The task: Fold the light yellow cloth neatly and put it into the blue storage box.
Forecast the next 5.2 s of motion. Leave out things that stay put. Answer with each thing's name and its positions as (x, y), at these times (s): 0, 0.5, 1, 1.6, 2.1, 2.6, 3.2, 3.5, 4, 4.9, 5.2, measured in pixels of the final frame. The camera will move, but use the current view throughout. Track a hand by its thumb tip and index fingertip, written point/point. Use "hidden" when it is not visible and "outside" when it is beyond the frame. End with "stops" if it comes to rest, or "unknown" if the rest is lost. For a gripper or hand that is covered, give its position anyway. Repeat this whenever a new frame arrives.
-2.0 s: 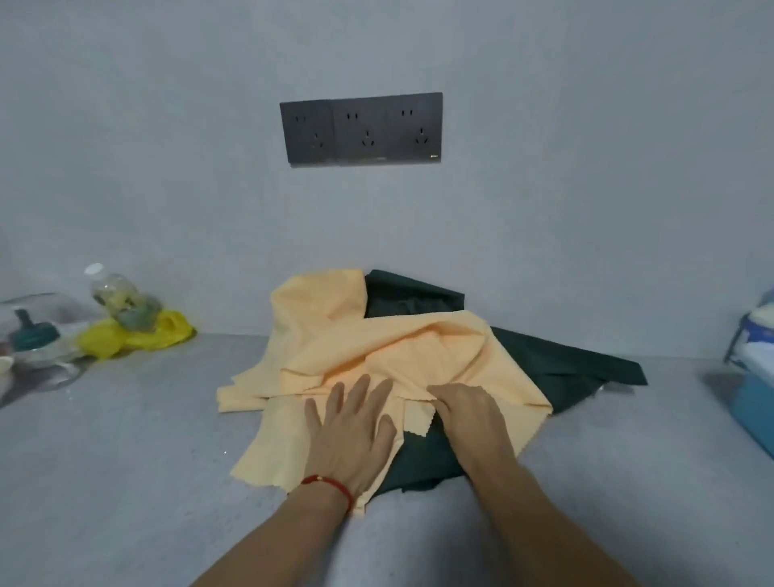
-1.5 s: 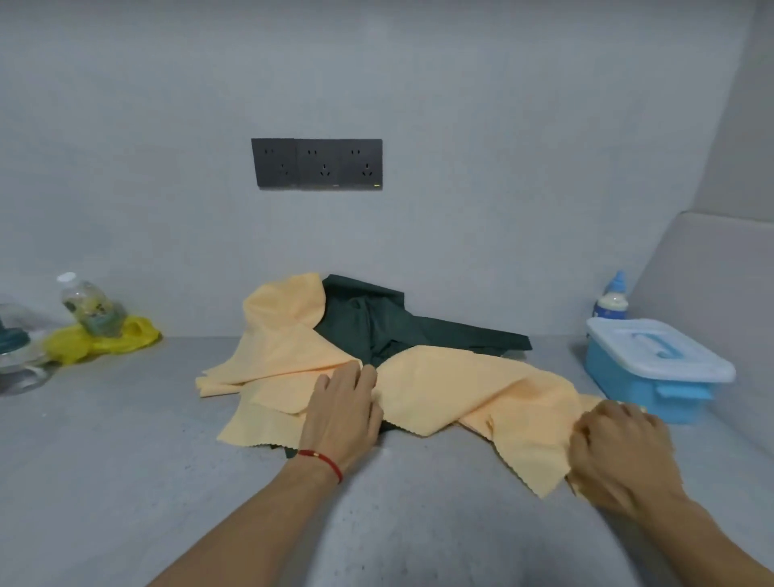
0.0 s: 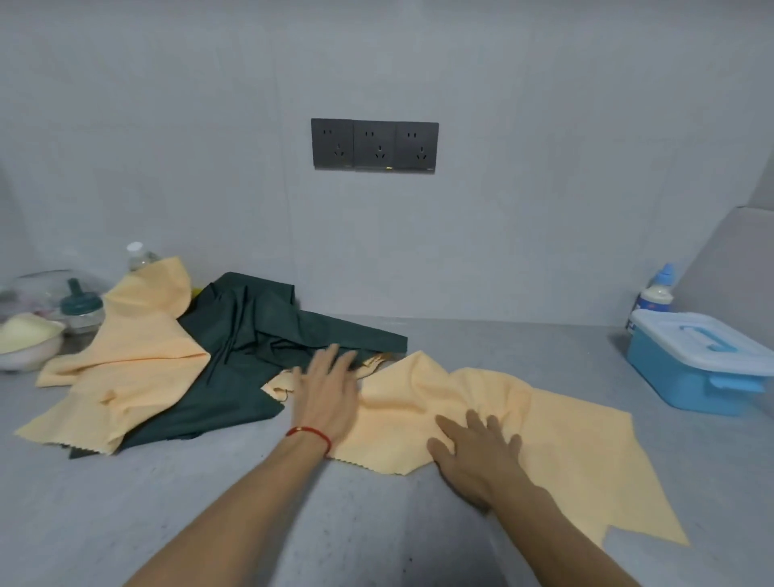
light yellow cloth: (508, 424) (564, 439) (551, 387) (504, 466) (508, 456) (515, 413) (517, 434) (513, 455) (503, 422) (508, 437) (520, 453)
light yellow cloth: (282, 385) (282, 385) (365, 348) (343, 421) (311, 418) stops
dark green cloth: (248, 351) (248, 351) (251, 353) (225, 381) (233, 377) stops
left hand: (348, 371)/(351, 351) (394, 397)/(402, 388) (358, 367)/(358, 382) (334, 410)/(312, 409) (429, 380)/(438, 369) (422, 298)/(428, 290) (469, 411)/(450, 390) (454, 407)/(438, 400) (444, 388)/(432, 358) (360, 444)/(365, 416) outside/(512, 508)
right hand: (432, 434)/(437, 411) (516, 456)/(510, 431) (510, 403)/(512, 383) (483, 414)/(490, 445) (541, 439)/(521, 396) (602, 341)/(587, 336) (559, 400)/(559, 374) (551, 415)/(550, 413) (555, 357)/(570, 359) (520, 485)/(512, 440) outside/(549, 493)

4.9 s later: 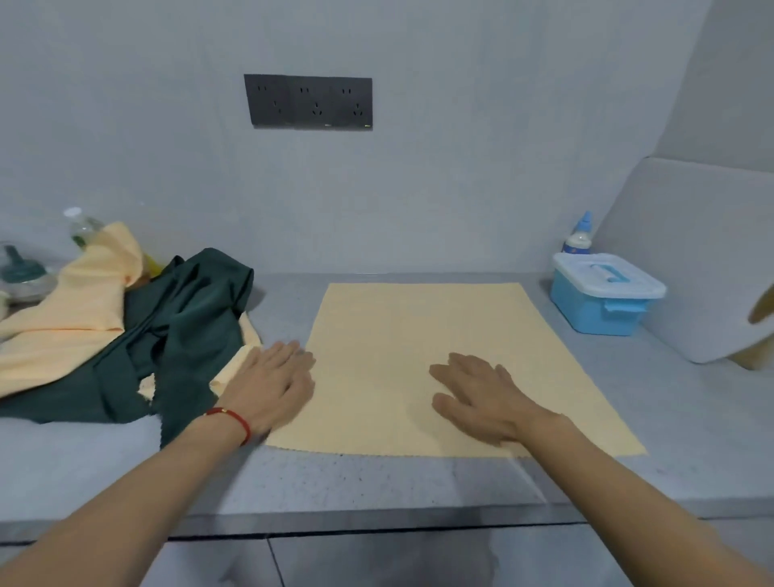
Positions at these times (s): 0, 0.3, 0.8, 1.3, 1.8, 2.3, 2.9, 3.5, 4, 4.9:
light yellow cloth: (429, 357) (434, 366) (447, 392) (443, 368) (435, 340) (437, 341) (436, 335) (440, 331) (435, 351) (437, 374)
left hand: (304, 373)/(310, 352) (445, 477)/(430, 411) (448, 519)/(437, 452) (366, 457)/(364, 419) (340, 333)/(325, 337) (326, 330)/(317, 342) (326, 316)/(313, 334) (431, 353)/(421, 329) (351, 354)/(340, 331) (346, 315)/(359, 303)
right hand: (438, 393)/(436, 362) (463, 460)/(460, 397) (553, 505)/(532, 460) (562, 375)/(562, 379) (565, 346)/(565, 350) (562, 343)/(573, 348) (559, 338)/(574, 343) (449, 350)/(454, 329) (531, 363)/(540, 342) (527, 314)/(518, 304)

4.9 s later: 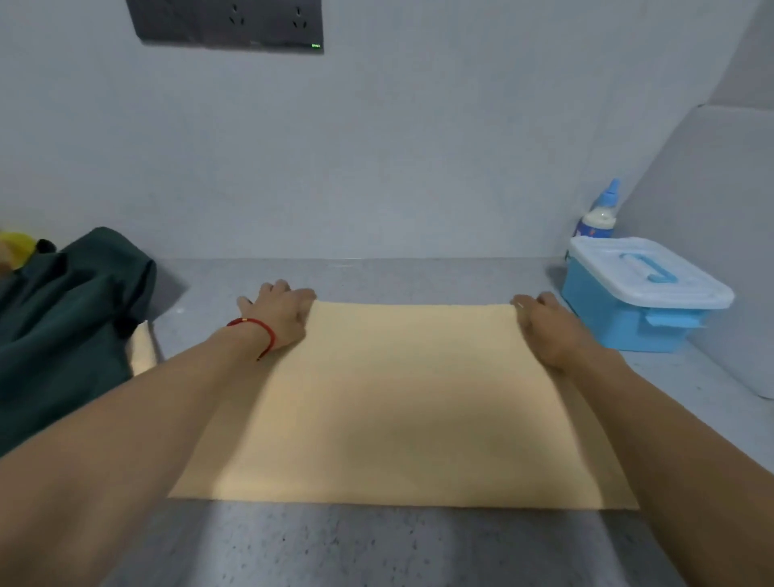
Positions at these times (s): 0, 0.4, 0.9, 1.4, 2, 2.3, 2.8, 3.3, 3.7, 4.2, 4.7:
light yellow cloth: (411, 399) (417, 383) (413, 439) (406, 453) (409, 462) (410, 464) (406, 448) (411, 448) (419, 439) (442, 440) (442, 469)
left hand: (291, 323)/(311, 304) (272, 303)/(278, 301) (223, 462)/(246, 443) (216, 487)/(229, 482) (222, 483)/(204, 539) (238, 509)/(257, 474) (353, 434)/(366, 395) (287, 417)/(283, 371) (307, 412)/(296, 367) (303, 416)/(292, 368) (278, 415)/(261, 386)
right hand: (530, 321)/(518, 307) (565, 322)/(565, 318) (624, 469)/(609, 462) (629, 487)/(615, 466) (630, 496)/(615, 495) (499, 441)/(499, 422) (363, 424)/(380, 377) (535, 420)/(552, 381) (521, 388)/(531, 342) (325, 484)/(352, 385) (367, 555)/(358, 402)

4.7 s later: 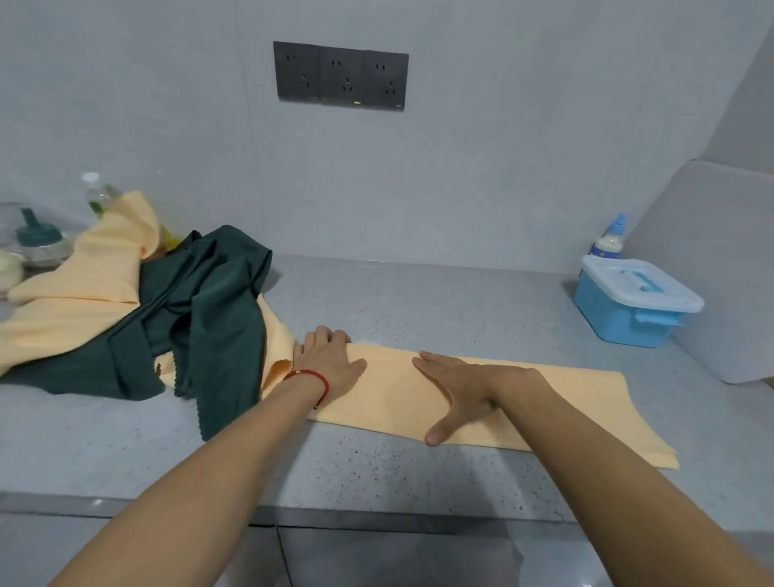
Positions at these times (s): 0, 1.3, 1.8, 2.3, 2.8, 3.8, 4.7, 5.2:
light yellow cloth: (478, 402) (514, 404) (512, 404) (519, 407) (525, 401) (465, 414) (437, 407) (448, 408)
left hand: (362, 357)/(347, 339) (485, 394)/(484, 371) (501, 431)/(495, 382) (506, 444)/(504, 387) (523, 445)/(498, 367) (410, 392)/(417, 412) (377, 380)/(376, 362) (447, 374)/(440, 352)
right hand: (428, 441)/(418, 356) (505, 406)/(507, 410) (506, 410)/(511, 392) (578, 381)/(580, 372) (588, 373)/(588, 380) (435, 382)/(446, 398) (474, 374)/(492, 393) (443, 395)/(450, 359)

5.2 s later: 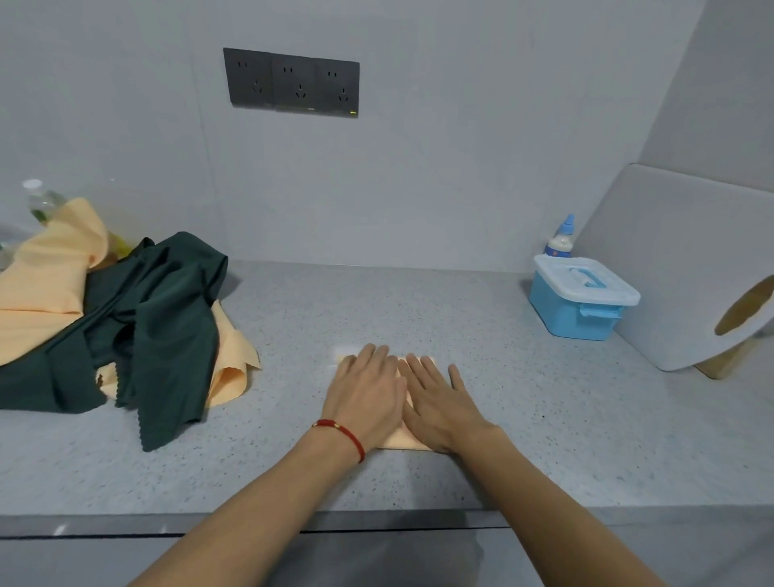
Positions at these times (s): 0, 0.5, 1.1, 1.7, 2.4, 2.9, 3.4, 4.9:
light yellow cloth: (402, 405) (386, 402) (390, 395) (394, 385) (395, 394) (389, 394) (395, 396) (447, 361)
left hand: (398, 371)/(393, 351) (352, 378)/(348, 350) (356, 375)/(351, 331) (356, 380)/(357, 363) (333, 370)/(349, 372) (329, 365)/(348, 369) (384, 397)/(393, 364) (432, 352)/(431, 326)
right hand: (397, 393)/(405, 357) (412, 380)/(416, 350) (420, 371)/(452, 329) (436, 378)/(432, 375) (453, 383)/(437, 385) (428, 387)/(431, 379) (408, 371)/(418, 343) (574, 286)/(576, 288)

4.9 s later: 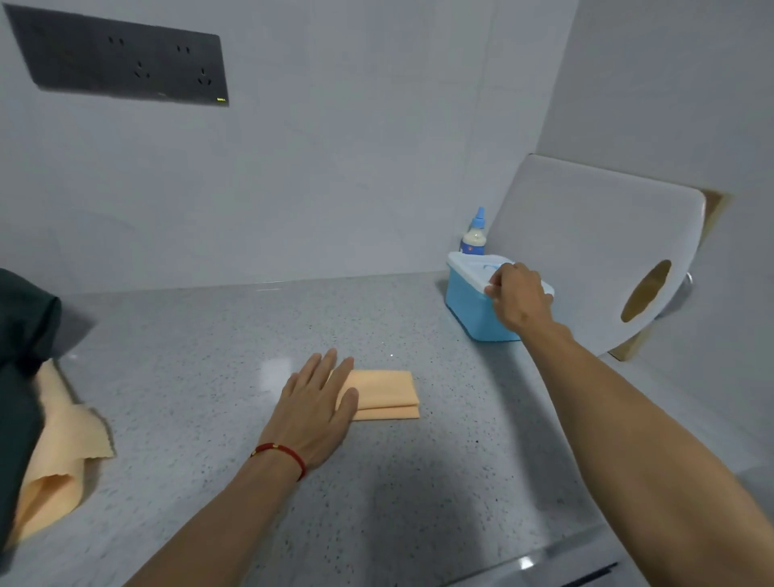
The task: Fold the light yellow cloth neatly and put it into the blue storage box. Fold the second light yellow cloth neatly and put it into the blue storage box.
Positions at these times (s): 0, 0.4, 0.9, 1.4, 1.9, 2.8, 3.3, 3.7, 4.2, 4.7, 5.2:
light yellow cloth: (369, 395) (369, 395) (377, 412) (378, 416) (441, 347) (476, 291) (474, 298) (478, 291) stops
light yellow cloth: (60, 450) (60, 450) (60, 450) (60, 450) (60, 450) (60, 450) (60, 450) (60, 450) (60, 450) (47, 455) (256, 403)
white box lid with blue handle: (493, 272) (503, 254) (572, 394) stops
left hand: (349, 388)/(347, 355) (346, 385)/(347, 356) (350, 414)/(354, 375) (360, 421)/(343, 363) (393, 324)/(392, 295) (466, 273)/(473, 263) (464, 289)/(468, 273) (470, 265)/(471, 272) (218, 412)/(223, 396) (6, 460)/(36, 414) (40, 457)/(53, 423)
right hand: (493, 288)/(495, 289) (505, 278)/(504, 277) (539, 427)/(554, 422) (403, 413)/(414, 399) (479, 355)/(508, 340) (487, 286)/(490, 296) (494, 294)/(491, 302) (488, 294)/(490, 290) (271, 413)/(266, 383) (61, 466)/(74, 481) (394, 408)/(394, 374)

